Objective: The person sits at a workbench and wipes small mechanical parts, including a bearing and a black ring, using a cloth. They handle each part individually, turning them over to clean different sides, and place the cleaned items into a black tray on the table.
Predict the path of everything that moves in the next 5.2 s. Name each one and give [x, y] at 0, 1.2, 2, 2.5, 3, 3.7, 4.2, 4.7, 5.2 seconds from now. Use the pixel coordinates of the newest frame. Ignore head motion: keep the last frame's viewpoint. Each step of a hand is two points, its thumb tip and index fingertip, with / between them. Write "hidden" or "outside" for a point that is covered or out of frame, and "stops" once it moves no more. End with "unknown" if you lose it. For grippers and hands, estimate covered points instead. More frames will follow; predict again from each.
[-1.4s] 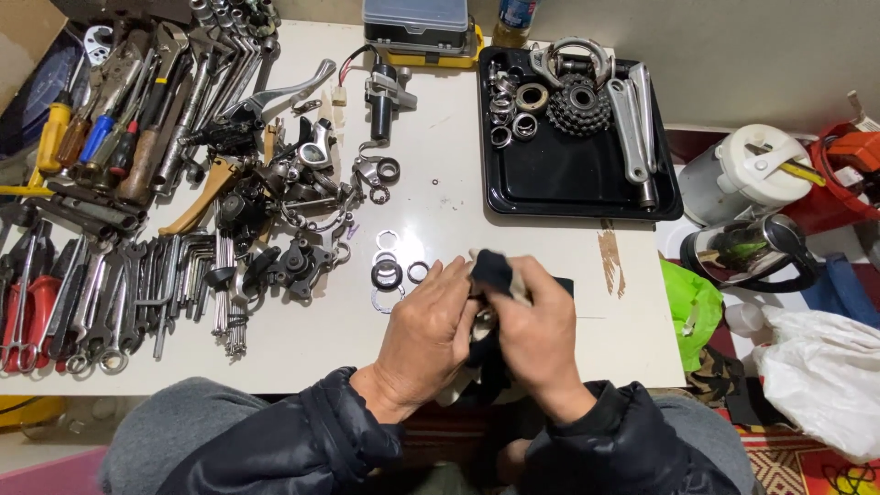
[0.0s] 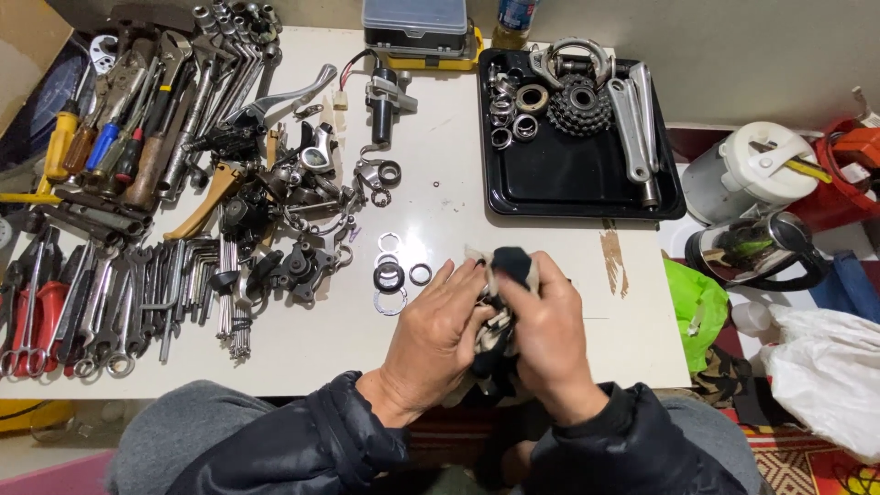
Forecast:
left hand: [490, 305]/[490, 270] [480, 306]/[488, 272] [474, 297]/[479, 281] [457, 307]/[480, 286] [488, 309]/[493, 276] [472, 306]/[488, 291] [490, 309]/[496, 281] [471, 308]/[478, 320] [492, 309]/[501, 275]
right hand: [492, 274]/[516, 295] [498, 296]/[522, 302] [486, 297]/[480, 294] [479, 300]/[471, 276] [489, 277]/[472, 258] [486, 288]/[475, 259] [502, 268]/[478, 269] [483, 290]/[469, 267] [510, 270]/[489, 256]

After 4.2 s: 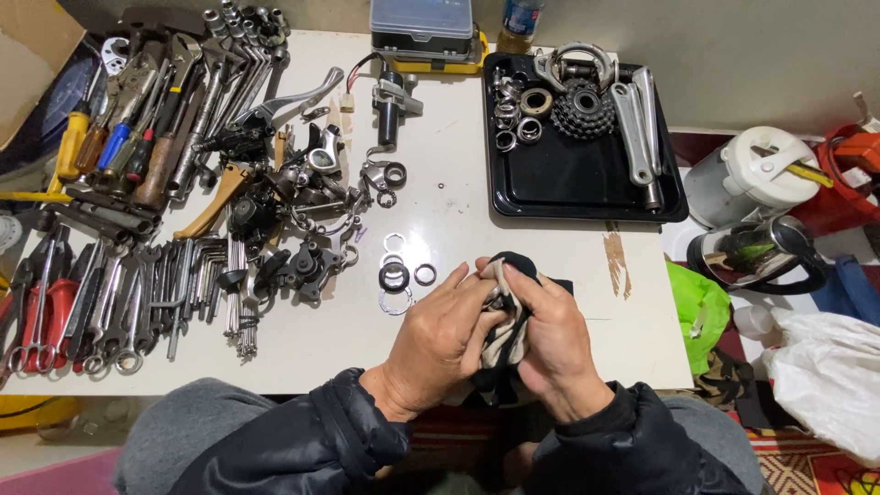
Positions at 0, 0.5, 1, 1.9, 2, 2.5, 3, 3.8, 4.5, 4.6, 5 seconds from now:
shiny metal bearing ring: hidden hidden hidden hidden hidden [488, 278] [488, 290] [480, 275] [485, 273] [482, 270] [466, 255]
left hand: [494, 307]/[500, 279] [476, 305]/[482, 317] [495, 306]/[505, 273] [496, 305]/[504, 281] [498, 305]/[508, 276] [478, 268]/[496, 258] [486, 279]/[497, 276] [482, 267]/[492, 264] [482, 266]/[494, 255] [477, 263]/[489, 252] [452, 249]/[478, 245]
right hand: [506, 267]/[482, 268] [487, 288]/[473, 266] [513, 268]/[493, 255] [508, 275]/[511, 284] [511, 272]/[509, 274] [504, 290]/[500, 271] [496, 289]/[498, 270] [504, 288]/[508, 260] [545, 258]/[532, 244] [546, 259]/[533, 241] [491, 305]/[494, 251]

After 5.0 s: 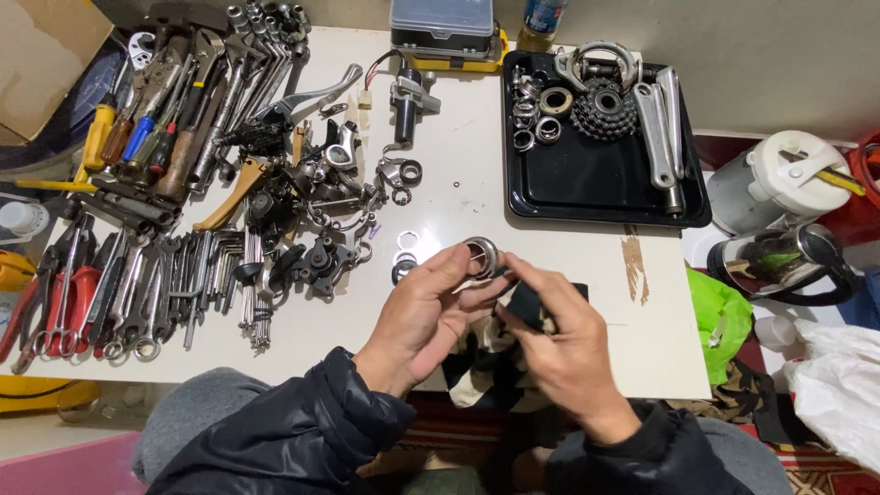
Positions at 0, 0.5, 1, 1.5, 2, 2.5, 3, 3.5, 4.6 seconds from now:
black and cream striped cloth: [503, 346] [532, 322] [512, 342] [499, 347] [507, 351] [510, 339] [523, 348] [524, 354] [509, 350]
shiny metal bearing ring: [478, 258] [476, 254] [491, 266] [481, 261] [487, 266] [496, 281] [504, 297] [515, 335] [500, 298]
left hand: [464, 253]/[490, 249] [460, 242]/[482, 253] [475, 251]/[496, 259] [470, 254]/[497, 251] [471, 247]/[488, 272] [484, 268]/[493, 293] [504, 278]/[509, 304] [523, 312]/[518, 342] [488, 273]/[513, 290]
right hand: [503, 311]/[507, 256] [589, 249]/[600, 235] [522, 266]/[515, 272] [495, 312]/[509, 242] [527, 284]/[513, 262] [525, 300]/[500, 252] [544, 289]/[535, 266] [523, 312]/[512, 285] [523, 300]/[523, 263]

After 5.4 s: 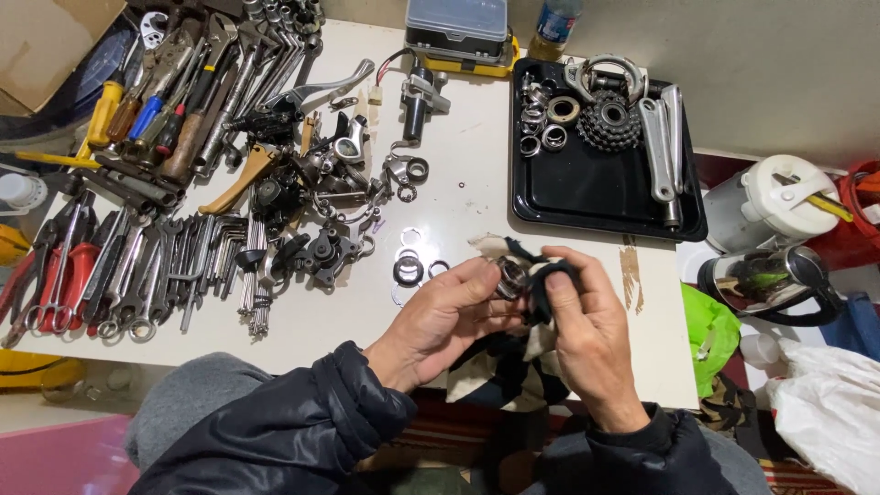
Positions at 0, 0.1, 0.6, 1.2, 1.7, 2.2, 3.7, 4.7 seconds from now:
black and cream striped cloth: [517, 338] [525, 335] [504, 344] [516, 349] [530, 346] [508, 344] [532, 328] [516, 354]
shiny metal bearing ring: [507, 278] [503, 275] [505, 285] [512, 294] [517, 307] [508, 289] [506, 285] [509, 299]
left hand: [496, 267]/[512, 275] [495, 262]/[509, 265] [511, 288]/[507, 277] [527, 320]/[514, 271] [533, 332]/[534, 286] [523, 308]/[514, 288] [507, 291]/[514, 266] [518, 309]/[519, 276]
right hand: [564, 273]/[553, 249] [584, 268]/[573, 248] [526, 305]/[510, 263] [531, 301]/[527, 279] [539, 302]/[542, 289] [524, 316]/[529, 297] [598, 315]/[594, 316] [522, 312]/[534, 292]

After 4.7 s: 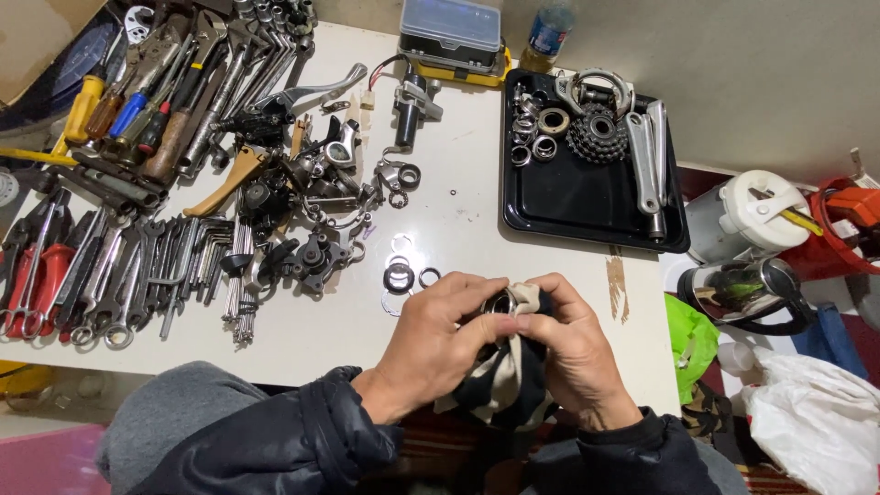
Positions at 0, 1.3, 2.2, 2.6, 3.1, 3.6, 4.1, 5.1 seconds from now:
black and cream striped cloth: [506, 360] [491, 356] [504, 363] [511, 374] [487, 369] [524, 361] [496, 353] [506, 350]
shiny metal bearing ring: [500, 305] hidden [498, 306] [503, 319] [491, 299] [508, 318] [488, 298] [480, 287]
left hand: [509, 316]/[510, 283] [494, 283]/[512, 290] [505, 319]/[505, 287] [508, 334]/[529, 296] [496, 308]/[495, 288] [502, 334]/[517, 293] [490, 319]/[495, 274] [484, 296]/[494, 267]
right hand: [512, 318]/[525, 298] [510, 323]/[496, 297] [511, 337]/[519, 309] [518, 325]/[528, 317] [497, 328]/[502, 328] [542, 301]/[549, 296] [514, 299]/[505, 286] [538, 284]/[539, 279]

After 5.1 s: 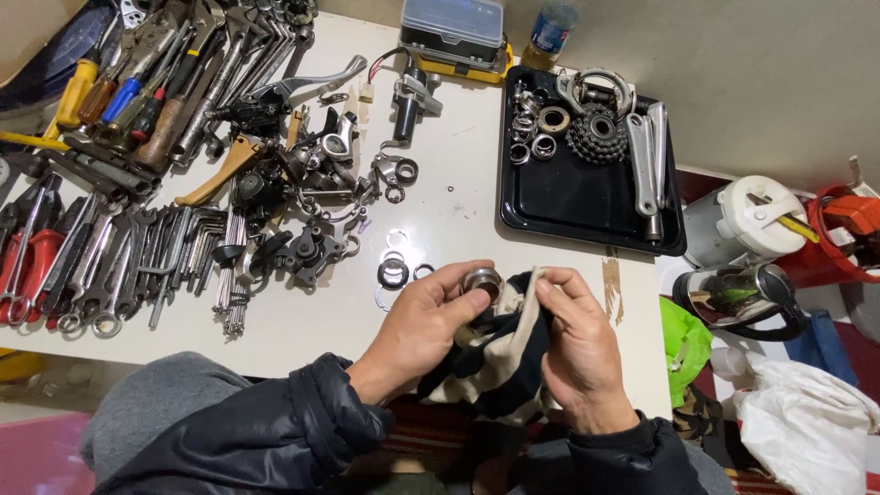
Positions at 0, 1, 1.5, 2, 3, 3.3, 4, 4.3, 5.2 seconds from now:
black and cream striped cloth: [506, 349] [512, 353] [500, 376] [538, 357] [515, 361] [502, 357] [497, 353] stops
shiny metal bearing ring: [481, 286] [494, 310] [504, 331] [509, 329] [512, 316] [493, 301] [492, 292] stops
left hand: [485, 295]/[496, 266] [492, 314]/[495, 271] [511, 328]/[531, 304] [509, 333]/[523, 302] [505, 312]/[529, 289] [489, 291]/[507, 276] [497, 294]/[503, 272] [497, 299]/[496, 272] [493, 296]/[496, 274]
right hand: [539, 285]/[541, 279] [547, 266]/[549, 259] [511, 294]/[502, 274] [579, 263]/[557, 260] [545, 284]/[527, 266] [517, 301]/[510, 274] [523, 299]/[515, 277] [522, 295]/[516, 281] [519, 288]/[513, 286]

